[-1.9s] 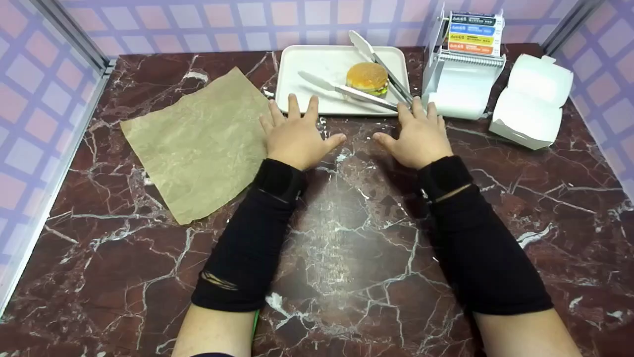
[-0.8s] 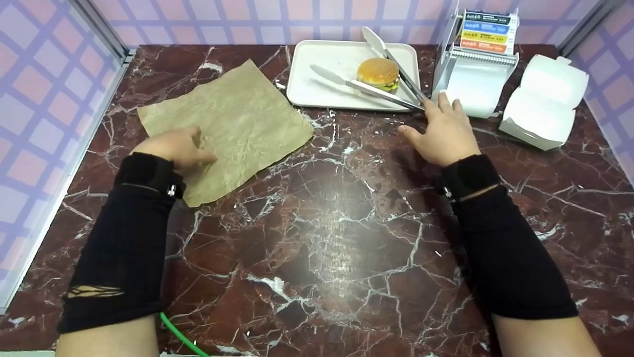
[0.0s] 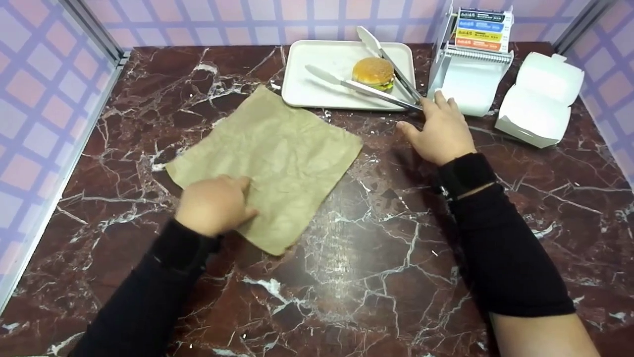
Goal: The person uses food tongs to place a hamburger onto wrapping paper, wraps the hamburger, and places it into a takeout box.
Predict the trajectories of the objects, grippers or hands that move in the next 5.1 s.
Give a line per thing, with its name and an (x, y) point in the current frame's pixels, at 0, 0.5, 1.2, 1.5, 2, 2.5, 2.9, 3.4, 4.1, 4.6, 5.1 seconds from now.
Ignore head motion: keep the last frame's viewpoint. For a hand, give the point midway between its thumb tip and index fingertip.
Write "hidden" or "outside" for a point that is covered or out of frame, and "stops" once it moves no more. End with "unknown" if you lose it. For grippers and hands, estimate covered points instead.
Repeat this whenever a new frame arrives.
brown wrapping paper: (267, 167) (315, 189) (358, 192) (358, 183) stops
metal tongs with white tips: (383, 79) (383, 79) (383, 79) (383, 79) (382, 80) (383, 80) (387, 78) (399, 80) (416, 103) stops
left hand: (253, 190) (300, 224) (319, 189) (321, 179) (321, 180) (322, 187) (322, 187) (323, 181) (322, 172) stops
right hand: (406, 106) (405, 104) (398, 100) (395, 96) (399, 97) (395, 95) (395, 93) (412, 95) (427, 115) (429, 113) (434, 113)

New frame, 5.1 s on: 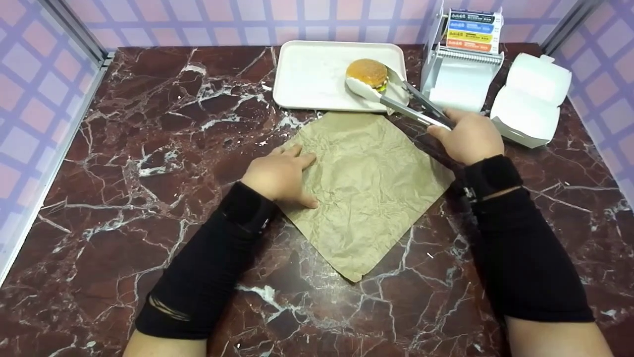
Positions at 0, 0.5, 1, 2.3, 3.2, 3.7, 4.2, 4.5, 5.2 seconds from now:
metal tongs with white tips: (412, 102) (425, 107) (424, 151) (425, 146) (410, 96) (402, 91) (397, 90) (393, 89) (392, 92)
hamburger: (367, 76) (359, 79) (348, 150) (351, 169) stops
right hand: (426, 114) (442, 116) (450, 148) (444, 147) (429, 115) (419, 110) (412, 107) (410, 108) (401, 105)

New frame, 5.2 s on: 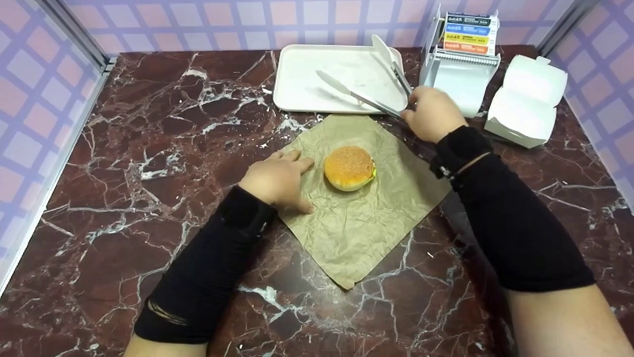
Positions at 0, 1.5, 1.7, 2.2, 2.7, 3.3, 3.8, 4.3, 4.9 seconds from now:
right hand: (399, 107) (371, 118) (371, 117) (374, 119) (363, 117) (367, 130) (366, 155) (363, 169) (364, 177)

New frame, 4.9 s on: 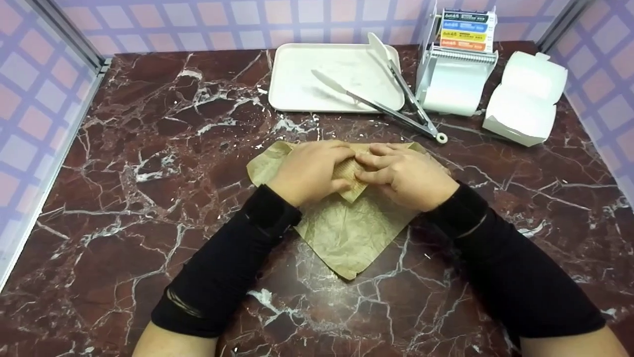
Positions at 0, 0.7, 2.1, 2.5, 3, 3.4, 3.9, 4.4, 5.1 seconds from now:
brown wrapping paper: (350, 186) (350, 186) (348, 184) (344, 182) (344, 181) (343, 178) (344, 178) (347, 175) (351, 174)
left hand: (351, 165) (351, 171) (336, 170) (332, 166) (332, 167) (333, 168) (338, 153) (340, 174) (332, 179)
right hand: (360, 177) (355, 179) (350, 239) (348, 242) (350, 239) (353, 213) (363, 181) (369, 159) (371, 152)

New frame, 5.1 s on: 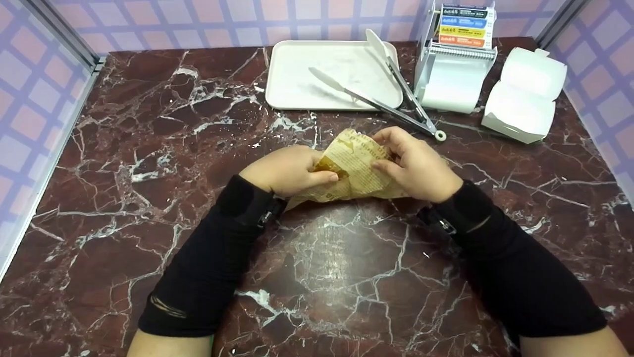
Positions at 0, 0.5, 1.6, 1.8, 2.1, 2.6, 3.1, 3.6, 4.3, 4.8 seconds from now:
brown wrapping paper: (349, 173) (350, 171) (340, 171) (336, 173) (330, 174) stops
left hand: (330, 178) (327, 171) (326, 156) (320, 162) (311, 165) (302, 169) (302, 167) (293, 168) (268, 169) (260, 169)
right hand: (369, 151) (371, 148) (346, 173) (335, 170) (334, 170) (336, 168) (329, 166) (332, 170) stops

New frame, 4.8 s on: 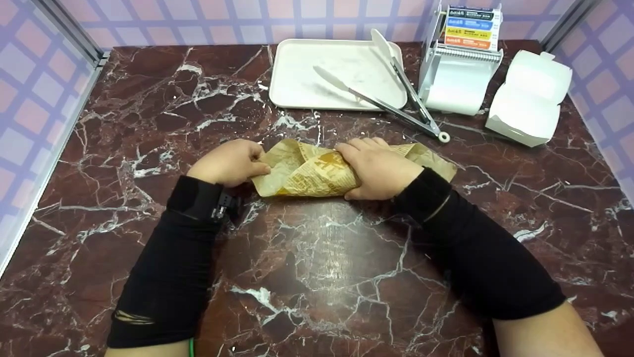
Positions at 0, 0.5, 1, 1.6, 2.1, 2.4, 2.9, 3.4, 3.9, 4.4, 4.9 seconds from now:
brown wrapping paper: (328, 173) (328, 172) (328, 173) (329, 172) (329, 172) (329, 172) (331, 171) (334, 168) (346, 165) (350, 167) (352, 166)
left hand: (262, 167) (260, 160) (264, 150) (273, 143) (289, 138) (295, 122) (302, 121) (323, 135) (335, 146) (342, 149) (343, 153)

